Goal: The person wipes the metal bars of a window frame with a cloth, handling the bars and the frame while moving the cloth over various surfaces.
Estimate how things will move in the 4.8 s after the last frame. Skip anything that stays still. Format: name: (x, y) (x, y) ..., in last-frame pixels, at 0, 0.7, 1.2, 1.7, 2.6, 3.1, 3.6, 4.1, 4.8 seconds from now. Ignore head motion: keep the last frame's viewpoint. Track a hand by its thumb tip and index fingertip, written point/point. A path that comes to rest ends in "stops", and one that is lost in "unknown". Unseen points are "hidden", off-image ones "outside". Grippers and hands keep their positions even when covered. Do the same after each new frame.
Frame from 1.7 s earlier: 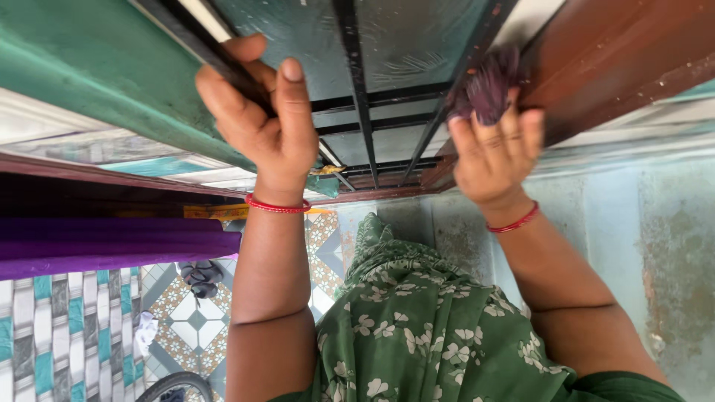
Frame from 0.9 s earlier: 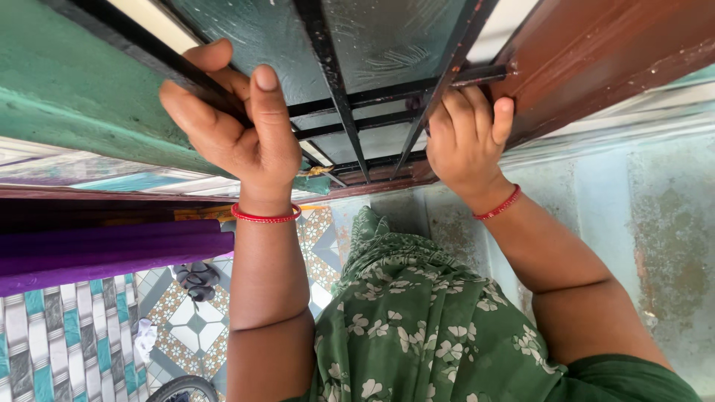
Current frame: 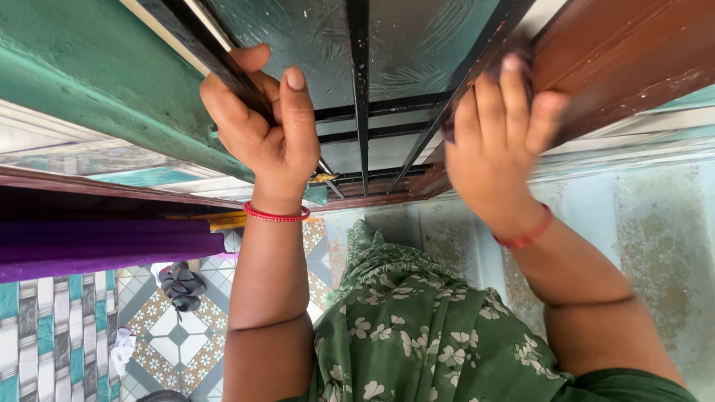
dark maroon cloth: (508, 58) (472, 62) (480, 25) (468, 49) (502, 1) (548, 72) (381, 61) outside (386, 113)
left hand: (290, 69)/(257, 59) (299, 74)/(260, 55) (301, 82)/(265, 66) (303, 80)/(263, 61) (303, 81)/(267, 64) (302, 80)/(269, 56) (309, 86)/(283, 63) (296, 82)/(267, 60) (292, 80)/(245, 46)
right hand: (475, 117)/(485, 91) (457, 97)/(518, 40) outside (484, 45)/outside outside (458, 104)/(477, 55) (409, 48)/outside outside (377, 120)/(389, 89)

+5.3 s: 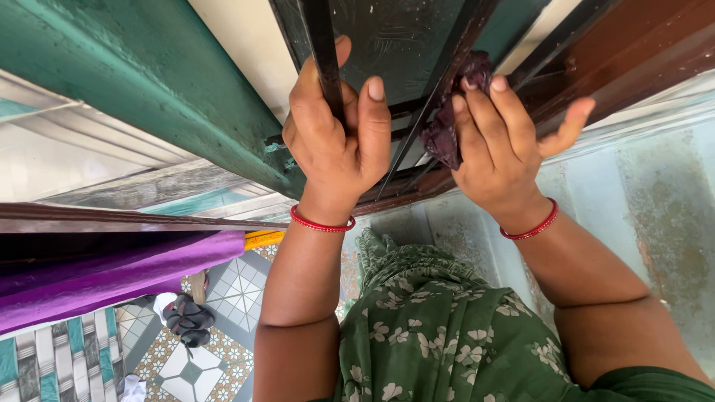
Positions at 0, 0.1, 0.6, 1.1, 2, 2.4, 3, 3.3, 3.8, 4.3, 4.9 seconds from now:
dark maroon cloth: (450, 117) (442, 120) (425, 144) (454, 191) (433, 152) (404, 97) (520, 32) (416, 77) (423, 151) (318, 194) (340, 47)
left hand: (371, 80)/(329, 46) (373, 79)/(333, 44) (367, 80)/(328, 57) (362, 80)/(325, 59) (359, 80)/(326, 58) (365, 85)/(330, 62) (388, 140)/(328, 65) (392, 141)/(325, 61) (367, 226)/(359, 223) (315, 229)/(302, 164) (355, 64)/(293, 20)
right hand: (457, 111)/(461, 102) (455, 102)/(457, 87) (418, 150)/(419, 131) (466, 178)/(457, 152) (446, 163)/(433, 161) (395, 106)/(402, 59) outside (431, 60)/(453, 12) (444, 137)/(455, 127) (379, 256)/(368, 230) outside

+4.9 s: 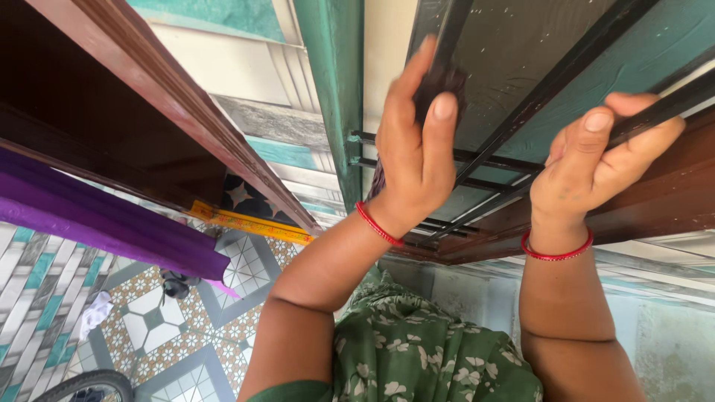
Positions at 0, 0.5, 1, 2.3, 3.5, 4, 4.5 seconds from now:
dark maroon cloth: (441, 87) (525, 50) (443, 96) hidden (425, 57) (363, 169) (328, 151)
left hand: (447, 102)/(418, 55) outside/(499, 25) (483, 79)/(454, 87) unknown
right hand: (601, 114)/(615, 105) (585, 122)/(597, 119) (579, 113)/(594, 121) (565, 115)/(582, 120) (567, 120)/(588, 120) (562, 128)/(584, 120) (569, 139)/(551, 143)

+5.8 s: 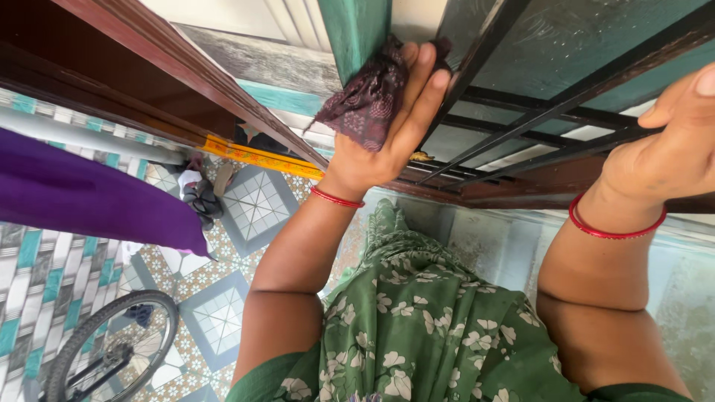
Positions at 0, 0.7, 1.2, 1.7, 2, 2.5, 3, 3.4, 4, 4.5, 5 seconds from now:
dark maroon cloth: (369, 100) (381, 116) (353, 133) (387, 191) (477, 156) (479, 149) (477, 134) (447, 139) (420, 140) (464, 136) (418, 165)
left hand: (419, 104)/(440, 70) (418, 124)/(429, 84) (387, 138)/(406, 102) (377, 179)/(368, 165) (447, 184)/(459, 157) (451, 144)/(455, 122) (452, 162)/(450, 132) (419, 172)/(427, 141) (420, 148)/(414, 103) (450, 167)/(462, 120) (388, 180)/(392, 143)

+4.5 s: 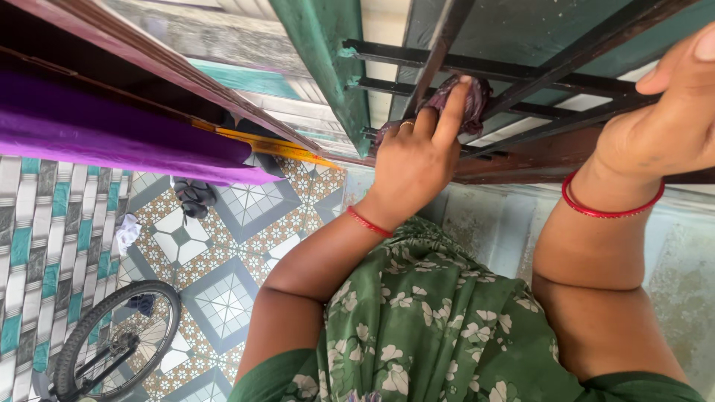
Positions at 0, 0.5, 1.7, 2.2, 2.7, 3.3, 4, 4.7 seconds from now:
dark maroon cloth: (460, 106) (412, 141) (498, 191) (495, 114) (534, 179) (577, 135) (669, 88) (682, 84)
left hand: (447, 141)/(457, 88) (381, 160)/(381, 119) (471, 210)/(470, 155) (469, 140)/(478, 88) (466, 128)/(483, 91) (466, 125)/(484, 94) (493, 145)/(484, 100) (482, 134)/(482, 99)
right hand: outside/(662, 73) (688, 60)/(648, 76) (470, 213)/(494, 198) (499, 125)/(514, 92) (539, 209)/(534, 179) (567, 166)/(594, 129) (653, 129)/(679, 92) (643, 146)/(677, 91)

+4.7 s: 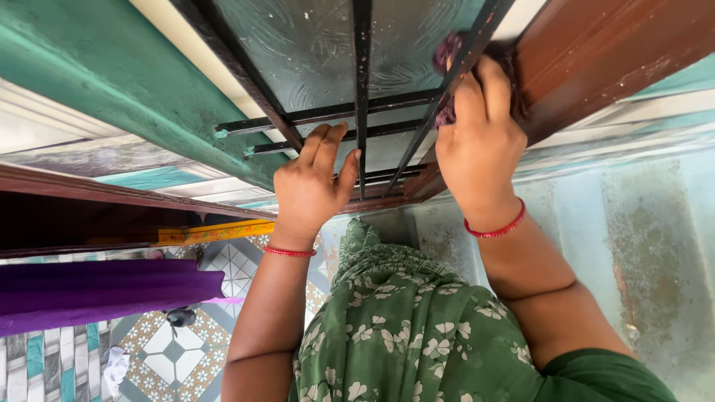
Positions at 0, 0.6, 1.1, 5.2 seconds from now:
dark maroon cloth: (460, 65) (406, 99) (433, 151) outside
right hand: (468, 113)/(456, 71) (382, 128)/(368, 80) (447, 187)/(436, 148) outside

